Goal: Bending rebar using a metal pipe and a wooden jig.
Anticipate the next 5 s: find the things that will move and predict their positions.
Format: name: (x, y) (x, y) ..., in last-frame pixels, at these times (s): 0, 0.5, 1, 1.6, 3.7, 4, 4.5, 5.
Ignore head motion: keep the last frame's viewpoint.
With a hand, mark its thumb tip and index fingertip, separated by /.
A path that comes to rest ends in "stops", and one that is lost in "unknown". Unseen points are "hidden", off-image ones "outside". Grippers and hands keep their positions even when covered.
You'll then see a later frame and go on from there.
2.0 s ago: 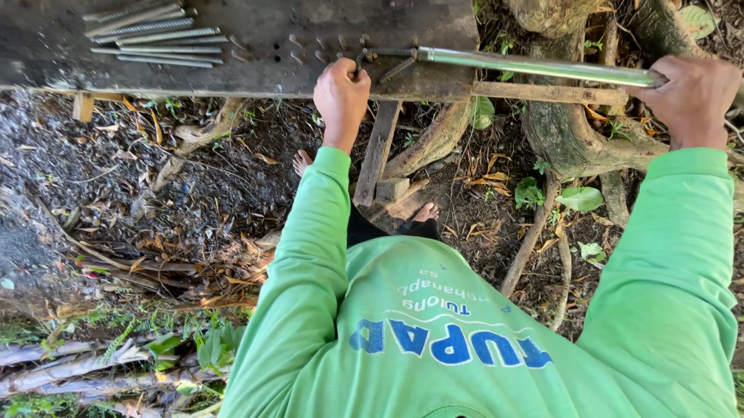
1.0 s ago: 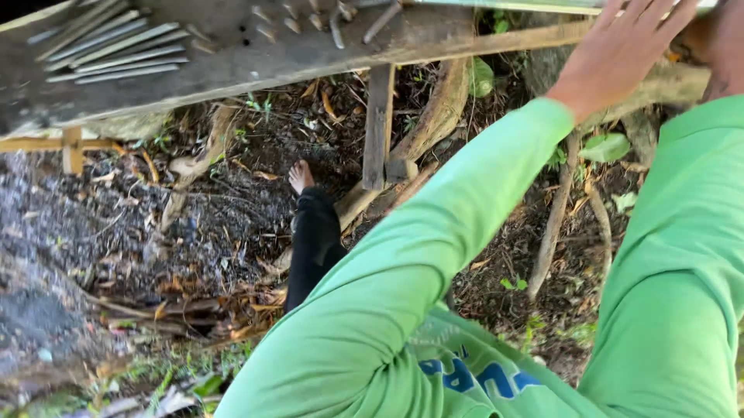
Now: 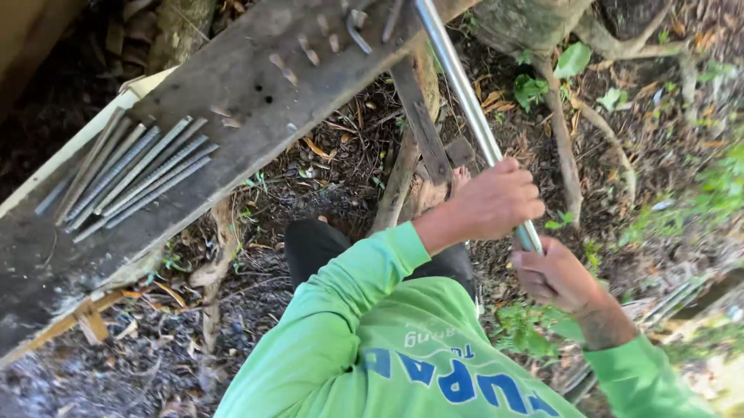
shiny metal pipe: (477, 122) (483, 150) (604, 173) (426, 108) (435, 177) (405, 145) (409, 120) (412, 119)
short rebar piece with bent ends: (358, 29) (458, 1) (458, 1) (458, 1) hidden (333, 18) (356, 16) (361, 13)
left hand: (524, 215)/(517, 218) (532, 276)/(528, 273) (633, 147)/(645, 138) (491, 155)/(470, 155) (461, 215)/(437, 204) (432, 188)/(406, 183) (425, 154)/(406, 154) (428, 152)/(407, 158)
right hand: (515, 255)/(525, 255) (490, 308)/(492, 299) (664, 270)/(662, 270) (559, 215)/(543, 202) outside outside outside (394, 15)/outside

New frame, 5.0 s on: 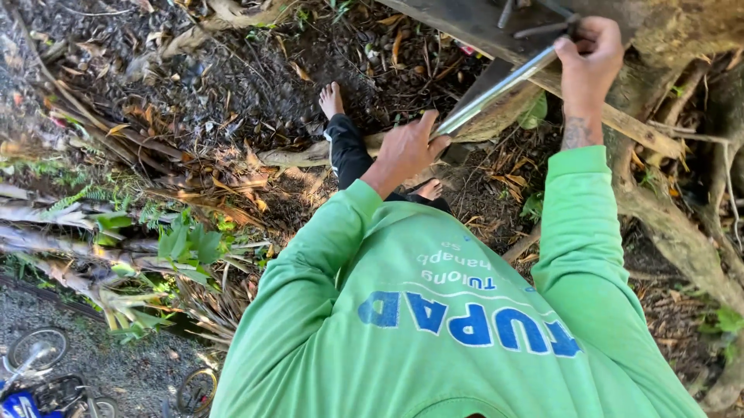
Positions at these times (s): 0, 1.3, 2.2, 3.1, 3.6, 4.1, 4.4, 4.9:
shiny metal pipe: (471, 110) (453, 136) (375, 158) (165, 73) (144, 92) (149, 85) (127, 57) outside
short rebar piece with bent ends: (549, 6) outside outside outside outside stops
left hand: (448, 140)/(434, 124) (449, 161)/(462, 99) (367, 197)/(372, 146) (143, 110)/(166, 73) (122, 118)/(145, 89) (116, 113)/(139, 86) (80, 87)/(110, 60) outside
right hand: (556, 43)/(575, 29) (561, 22)/outside outside outside outside outside outside outside

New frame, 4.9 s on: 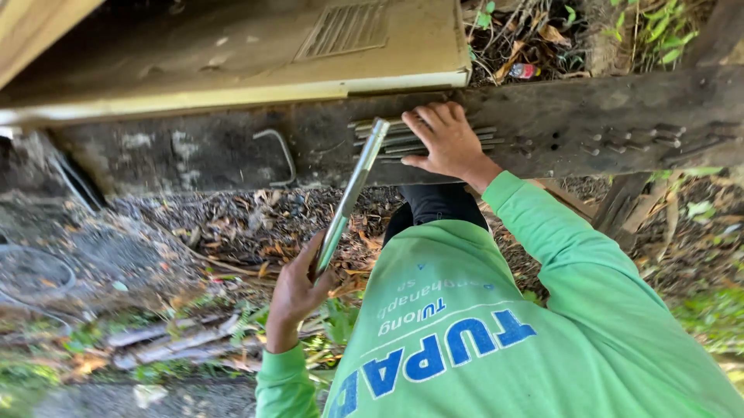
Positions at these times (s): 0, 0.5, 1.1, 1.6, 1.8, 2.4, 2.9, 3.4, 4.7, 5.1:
shiny metal pipe: (339, 226) (356, 218) (320, 237) (332, 226) (336, 226) (342, 228) (341, 227) (344, 229) (341, 222) (314, 202)
short brownish rebar piece: (398, 92) (398, 92) (398, 92) (393, 92) (395, 95) (402, 105) (403, 108) hidden hidden hidden
left hand: (326, 277)/(320, 237) (354, 257)/(344, 230) (334, 259)/(317, 244) (336, 251)/(322, 233) (338, 251)/(325, 234) (347, 251)/(332, 233) (348, 251)/(336, 235) (352, 251)/(336, 238) (355, 251)/(341, 236) (320, 232)/(310, 215)
right hand: (405, 166)/(407, 114) (423, 132)/(426, 102) (474, 46)/(433, 42) (385, 125)/(386, 87) (370, 127)/(385, 88) (359, 121)/(367, 98) (348, 129)/(352, 105) (364, 104)/(371, 94) (428, 101)/(419, 90) (468, 74)/(480, 75)

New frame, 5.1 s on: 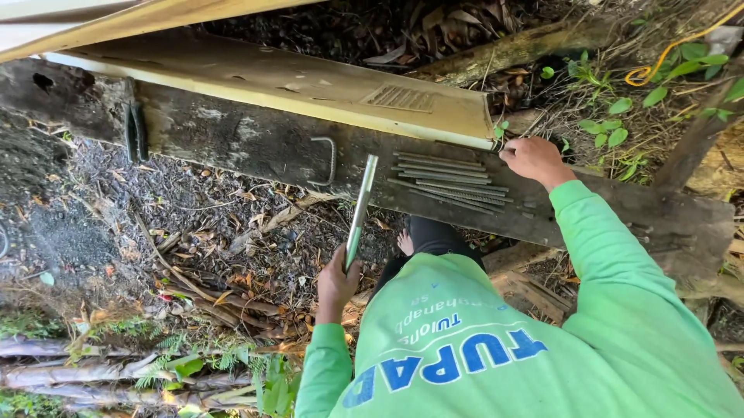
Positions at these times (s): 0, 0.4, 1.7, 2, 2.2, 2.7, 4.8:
shiny metal pipe: (356, 232) (326, 211) (351, 202) (424, 206) (449, 204) (479, 191) (674, 150)
short brownish rebar piece: hidden (472, 134) (593, 141) (597, 145) (598, 146) (604, 151) (527, 125)
left hand: (355, 260)/(348, 244) (322, 239)/(312, 221) (356, 230)/(345, 212) (416, 234)/(412, 211) (433, 231)/(434, 209) (463, 227)/(465, 208) (637, 213)/(635, 174)
right hand: (503, 156)/(510, 160) (486, 131)/(481, 129) (661, 135)/(654, 140) unknown

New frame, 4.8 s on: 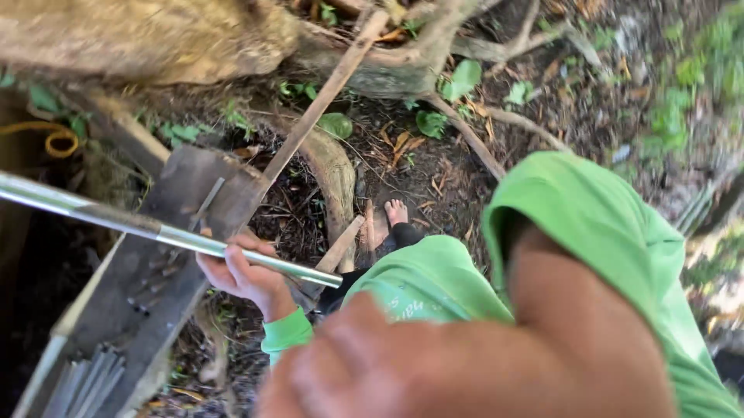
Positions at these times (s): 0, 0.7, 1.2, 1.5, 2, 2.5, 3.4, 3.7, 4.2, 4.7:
shiny metal pipe: (157, 230) (310, 184) (332, 149) (330, 128) (304, 120) (304, 117) (294, 117) (289, 116) (288, 108) (268, 123)
short brownish rebar piece: (200, 212) (200, 212) (202, 254) (196, 256) (200, 256) (196, 264) (198, 264) (199, 266) (198, 262) (211, 244)
left hand: (231, 246)/(203, 231) (214, 301)/(204, 297) (196, 265)/(188, 264) (190, 267)/(182, 268) (192, 263)/(187, 264) (183, 274)/(181, 270) (189, 273)/(190, 271) (188, 270)/(190, 271) stops

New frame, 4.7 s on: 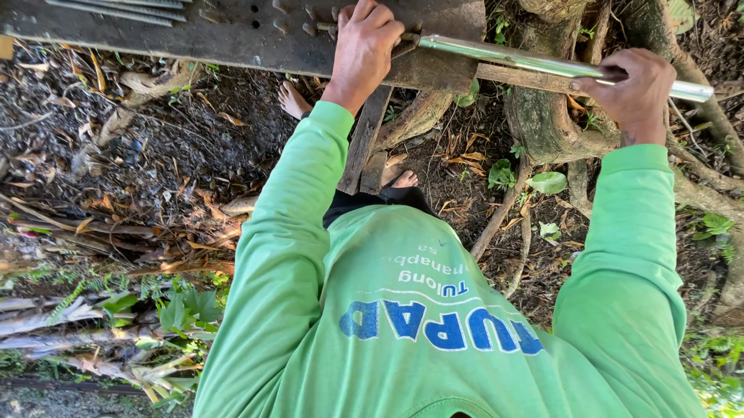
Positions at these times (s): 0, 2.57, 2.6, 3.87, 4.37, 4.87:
shiny metal pipe: (565, 67) (462, 151) (461, 150) (434, 176) (430, 179) (437, 188)
short brownish rebar piece: (389, 34) hidden hidden (392, 3) (407, 22) (406, 25)
left hand: (396, 30)/(398, 33) (459, 143)/(470, 129) (457, 143)/(467, 129) (437, 215)/(452, 207) (404, 18)/(402, 5) (395, 30)/(393, 24)
right hand: (592, 81)/(600, 74) (440, 220)/(444, 218) (435, 219)/(439, 218) (442, 256)/(447, 270) (439, 259)/(442, 269) (454, 263)/(459, 274)

